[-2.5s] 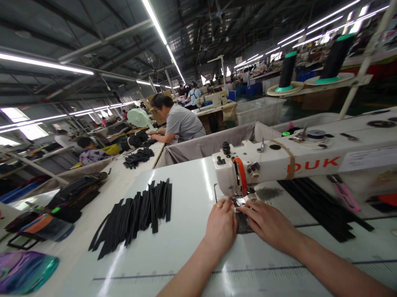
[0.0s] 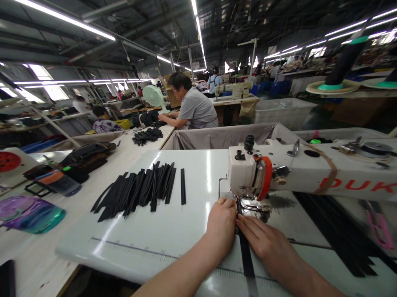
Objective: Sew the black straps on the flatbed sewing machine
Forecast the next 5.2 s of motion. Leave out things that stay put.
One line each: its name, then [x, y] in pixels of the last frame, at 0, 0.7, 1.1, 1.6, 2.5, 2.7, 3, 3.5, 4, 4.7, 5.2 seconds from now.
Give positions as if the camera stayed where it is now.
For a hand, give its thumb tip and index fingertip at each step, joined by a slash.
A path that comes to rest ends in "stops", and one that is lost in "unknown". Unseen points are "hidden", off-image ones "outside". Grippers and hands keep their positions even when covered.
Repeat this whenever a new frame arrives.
black fabric strap: [246, 256] [244, 232] [240, 215] [238, 206] [236, 202] [229, 193] [236, 230] [244, 234] [245, 233] [241, 216] [239, 203]
left hand: [235, 209]/[241, 213] [236, 204]/[240, 212] [237, 205]/[241, 212] [236, 205]/[241, 214] [230, 197]/[236, 196] [226, 188]/[227, 190] [233, 207]/[235, 212] [239, 222]/[242, 218] [238, 219]/[241, 215] [237, 212]/[241, 213] [237, 212]/[242, 212]
right hand: [257, 232]/[237, 222] [256, 226]/[239, 220] [251, 230]/[243, 235] [256, 222]/[240, 216] [255, 223]/[240, 216] [254, 222]/[241, 216] [253, 225]/[236, 217] [251, 225]/[241, 220] [250, 224]/[241, 219] [253, 227]/[244, 229] [249, 219]/[241, 211]

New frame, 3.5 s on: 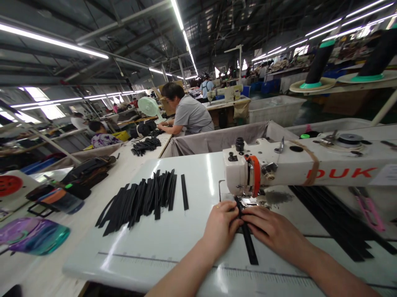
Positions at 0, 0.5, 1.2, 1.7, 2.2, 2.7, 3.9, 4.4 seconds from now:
black fabric strap: [246, 233] [248, 232] [242, 215] [240, 203] stops
left hand: [241, 221]/[244, 217] [240, 219]/[242, 214] [238, 212]/[242, 212] stops
right hand: [252, 223]/[242, 219] [251, 222]/[242, 218] [254, 225]/[246, 228] [251, 217]/[242, 210] stops

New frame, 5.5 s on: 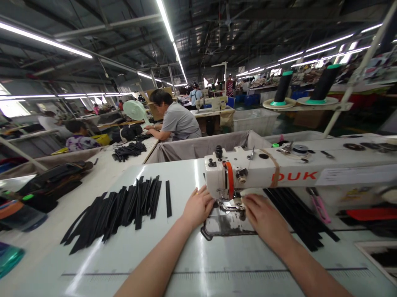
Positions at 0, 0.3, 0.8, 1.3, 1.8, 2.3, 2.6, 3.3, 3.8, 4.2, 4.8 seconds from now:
black fabric strap: [205, 179] [191, 188] [163, 204] stops
black fabric strap: hidden hidden [228, 250] [224, 246] [225, 246] [227, 246] [228, 239] [222, 220] [220, 209] stops
left hand: [210, 200]/[213, 202] [182, 203]/[183, 207] [222, 212]/[220, 215] [217, 216]/[222, 220] [219, 217]/[224, 221] [218, 217]/[225, 218] [218, 212]/[222, 219] [218, 212]/[222, 215] stops
right hand: [250, 209]/[242, 205] [285, 209]/[281, 212] [233, 245]/[220, 243] [231, 236]/[217, 229] [232, 235]/[217, 229] [237, 234]/[218, 227] [234, 227]/[218, 224] [232, 226]/[223, 229] [233, 220]/[221, 219] stops

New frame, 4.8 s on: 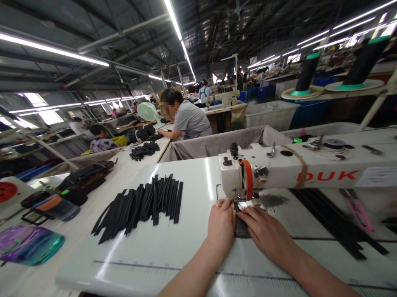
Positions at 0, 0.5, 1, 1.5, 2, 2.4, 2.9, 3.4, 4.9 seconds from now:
black fabric strap: [237, 207] [233, 203] [246, 239] [245, 238] [245, 238] [244, 237] [242, 227] [238, 214] [236, 206]
left hand: [235, 210]/[239, 215] [227, 197]/[231, 197] [236, 222]/[239, 215] [236, 222]/[240, 213] [236, 220]/[240, 214] [235, 218]/[239, 213] [235, 217]/[239, 214] [235, 218]/[239, 213] [236, 217]/[239, 207]
right hand: [251, 222]/[237, 218] [252, 223]/[239, 221] [249, 231]/[237, 230] [247, 226]/[239, 227] [246, 226]/[238, 227] [245, 224]/[238, 225] [251, 226]/[239, 227] [253, 226]/[243, 230] [252, 222]/[238, 215]

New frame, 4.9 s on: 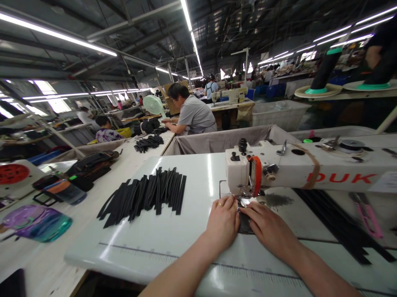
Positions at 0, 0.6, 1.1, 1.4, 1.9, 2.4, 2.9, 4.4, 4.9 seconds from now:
black fabric strap: [239, 202] [238, 203] [222, 182] [198, 174] [195, 181] [197, 186] [200, 195] [183, 182] [181, 195]
left hand: [238, 213]/[241, 204] [232, 208]/[240, 204] [222, 186]/[221, 188] [197, 177]/[200, 192] [189, 178]/[197, 192] [189, 184]/[201, 198] [186, 196]/[201, 207] [183, 185]/[187, 182] [238, 220]/[245, 226]
right hand: [253, 219]/[240, 211] [254, 219]/[239, 212] [254, 219]/[241, 213] [254, 219]/[242, 217] [254, 217]/[247, 214] [254, 218]/[247, 213] [255, 220]/[248, 213] [294, 209]/[285, 205] unknown

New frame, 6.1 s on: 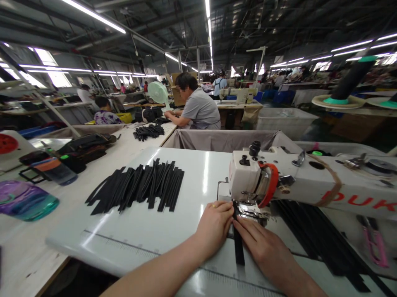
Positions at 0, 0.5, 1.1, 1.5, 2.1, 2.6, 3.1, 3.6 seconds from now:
black fabric strap: [238, 239] [239, 239] [239, 232] [238, 218] [238, 208] stops
right hand: [252, 235]/[234, 222] [250, 236]/[235, 224] [250, 232]/[235, 224] [252, 234]/[240, 233] [252, 226]/[239, 215] [251, 226]/[239, 215] [249, 229]/[238, 216] [251, 230]/[239, 217]

